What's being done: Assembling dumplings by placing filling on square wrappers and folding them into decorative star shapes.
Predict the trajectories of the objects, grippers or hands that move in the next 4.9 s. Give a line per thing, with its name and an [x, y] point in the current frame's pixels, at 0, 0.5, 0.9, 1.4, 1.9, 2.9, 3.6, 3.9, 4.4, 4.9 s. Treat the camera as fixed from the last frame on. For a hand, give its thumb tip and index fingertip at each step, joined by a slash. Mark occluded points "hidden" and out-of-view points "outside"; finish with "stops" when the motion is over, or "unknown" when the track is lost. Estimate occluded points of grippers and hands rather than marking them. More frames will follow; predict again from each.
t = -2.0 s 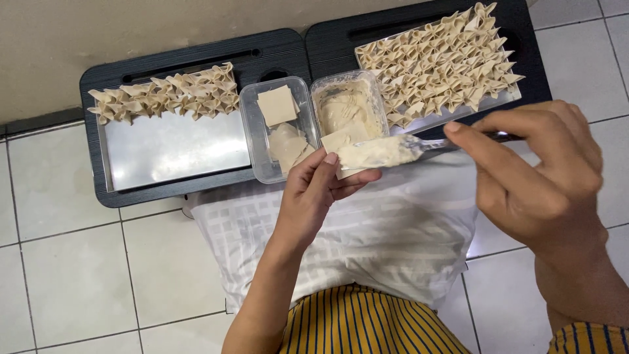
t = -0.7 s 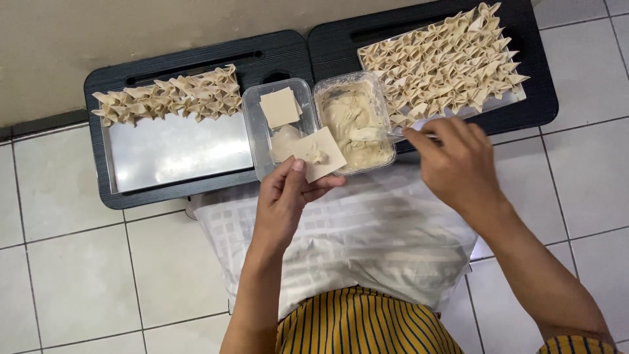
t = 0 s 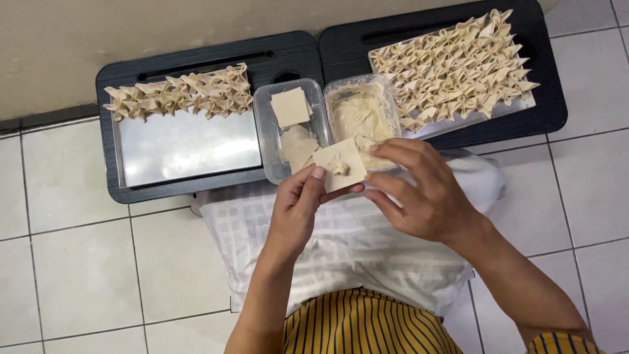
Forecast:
square dumpling wrapper: [339, 165] [342, 174] [348, 175] [351, 177] [355, 176] [361, 177] [357, 185] [357, 184] [358, 167] [353, 160]
left hand: [322, 166]/[348, 168] [320, 178]/[339, 190] [320, 187]/[354, 163] [355, 191]/[353, 171] [357, 185]/[355, 172] [349, 190]/[357, 179] [354, 188]/[352, 182] [357, 186]/[350, 173] [362, 184]/[356, 175] [341, 171]/[341, 165]
right hand: [364, 190]/[361, 176] [355, 187]/[361, 187] [357, 184]/[365, 183] [363, 181]/[367, 180] [364, 175]/[368, 176] [368, 170]/[373, 152] [365, 179]/[369, 162] [363, 179]/[364, 164] [372, 170]/[374, 150] [367, 169]/[376, 163]

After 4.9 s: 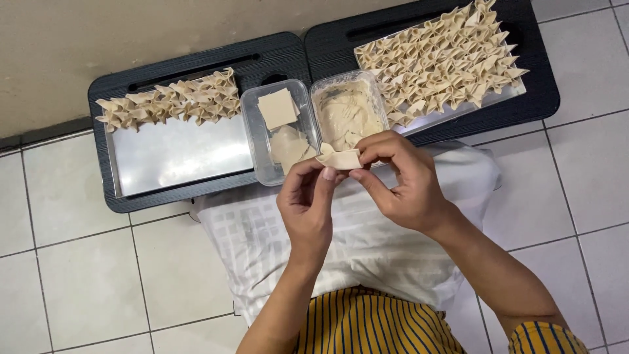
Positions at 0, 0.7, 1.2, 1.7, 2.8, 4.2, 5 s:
square dumpling wrapper: [339, 158] [337, 163] [339, 167] [332, 173] [336, 190] [337, 203] [338, 212]
left hand: [328, 170]/[329, 165] [331, 175]/[323, 172] [333, 178]/[326, 174] [331, 182]/[324, 179] [335, 198]/[329, 191] [334, 206]/[331, 201] [335, 213]/[334, 205]
right hand: [354, 167]/[362, 160] [355, 168]/[361, 169] [351, 174]/[353, 169] [346, 176]/[344, 178] [342, 185]/[350, 191] [339, 200]/[346, 195] [343, 207]/[347, 203]

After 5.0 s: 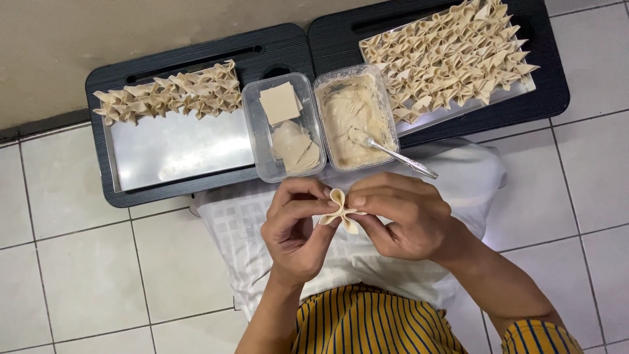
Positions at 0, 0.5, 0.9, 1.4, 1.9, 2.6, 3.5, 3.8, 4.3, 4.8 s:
square dumpling wrapper: [341, 211] [313, 203] [291, 198] [264, 198] [265, 199] [194, 137] [183, 104] [188, 106] stops
left hand: [338, 213]/[337, 205] [309, 195]/[314, 193] [286, 189]/[290, 177] [281, 191]/[277, 188] [280, 191]/[277, 188] [239, 188]/[241, 179] [233, 193]/[241, 187] [237, 194]/[244, 188] [240, 197]/[247, 191] [240, 198]/[247, 192]
right hand: [347, 207]/[351, 204] [343, 219]/[339, 179] [310, 181]/[304, 180] [299, 184]/[289, 178] [293, 188]/[282, 184] [231, 119]/[231, 114] [207, 98]/[214, 102] [209, 77]/[212, 79] [210, 81]/[221, 82] [213, 75]/[223, 80]

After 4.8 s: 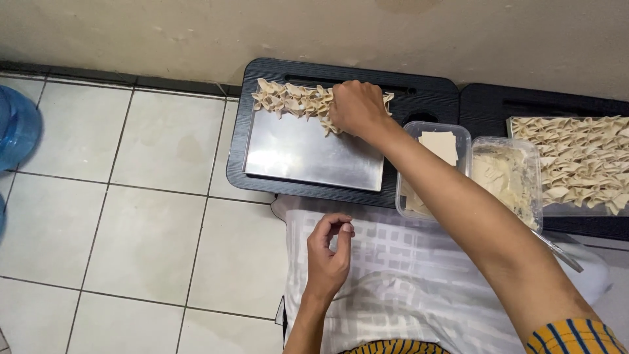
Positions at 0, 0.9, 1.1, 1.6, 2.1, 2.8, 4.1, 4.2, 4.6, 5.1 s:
metal butter knife: [543, 239] [543, 239] [543, 239] [543, 239] [543, 239] [543, 239] hidden hidden [562, 238] [570, 218]
square dumpling wrapper: hidden hidden hidden hidden hidden hidden [447, 201] [453, 200] [441, 185] [458, 190]
left hand: [346, 226]/[352, 222] [346, 228]/[352, 224] [347, 228]/[353, 225] [349, 228]/[354, 225] [347, 229]/[353, 226] [348, 230]/[354, 227] [434, 193]/[457, 199] [451, 201]/[459, 213] [446, 184]/[451, 192] [465, 189]/[468, 198]
right hand: [340, 102]/[345, 109] [344, 116]/[338, 109] [336, 115]/[337, 114] [335, 122]/[334, 124] [337, 122]/[337, 116] [322, 132]/[330, 109] [465, 221]/[463, 214] [472, 237]/[470, 223] [525, 250]/[513, 235] [538, 216]/[533, 219]

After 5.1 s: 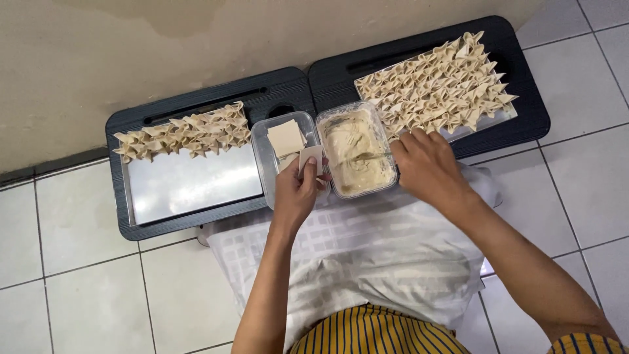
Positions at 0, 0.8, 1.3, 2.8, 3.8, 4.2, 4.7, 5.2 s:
metal butter knife: [387, 154] [385, 157] [381, 153] [412, 141] [378, 165] [377, 159] [376, 162] [378, 170]
square dumpling wrapper: [312, 160] [307, 161] [306, 160] [314, 165] [330, 167] [322, 168] stops
left hand: [314, 158]/[327, 164] [310, 157]/[326, 161] [310, 157]/[325, 160] [309, 160]/[321, 167] [312, 161]/[327, 185] [305, 161]/[306, 189] [307, 162]/[301, 192] [305, 165]/[303, 194]
right hand: [401, 153]/[401, 157] [388, 156]/[398, 157] [386, 157]/[398, 152] [427, 141]/[431, 143] [397, 160]/[391, 165] [408, 158]/[403, 158] [398, 161]/[395, 161] [404, 162]/[404, 167]

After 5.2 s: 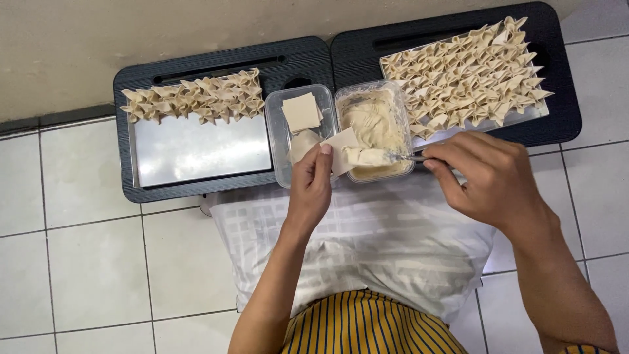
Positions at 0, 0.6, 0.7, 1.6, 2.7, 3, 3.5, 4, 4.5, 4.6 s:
metal butter knife: [405, 157] [411, 156] [409, 155] [409, 148] [416, 157] [414, 153] [419, 149] [418, 152] [425, 151] [423, 154]
square dumpling wrapper: [341, 151] [358, 150] [356, 150] [352, 143] [355, 146] stops
left hand: [326, 146]/[320, 176] [347, 158]/[348, 178] [346, 155]/[338, 181] [340, 153]/[344, 179] [351, 159]/[351, 184] [343, 152]/[346, 182] [342, 154]/[341, 182] [341, 156]/[353, 176] [342, 158]/[359, 178] [348, 161]/[365, 167]
right hand: [430, 153]/[429, 158] [480, 158]/[438, 161] [480, 163]/[432, 160] [491, 173]/[430, 146] [490, 163]/[436, 159] [489, 165]/[425, 149] [486, 159]/[431, 152] [492, 171]/[436, 152] [492, 158]/[443, 148] [500, 165]/[441, 154]

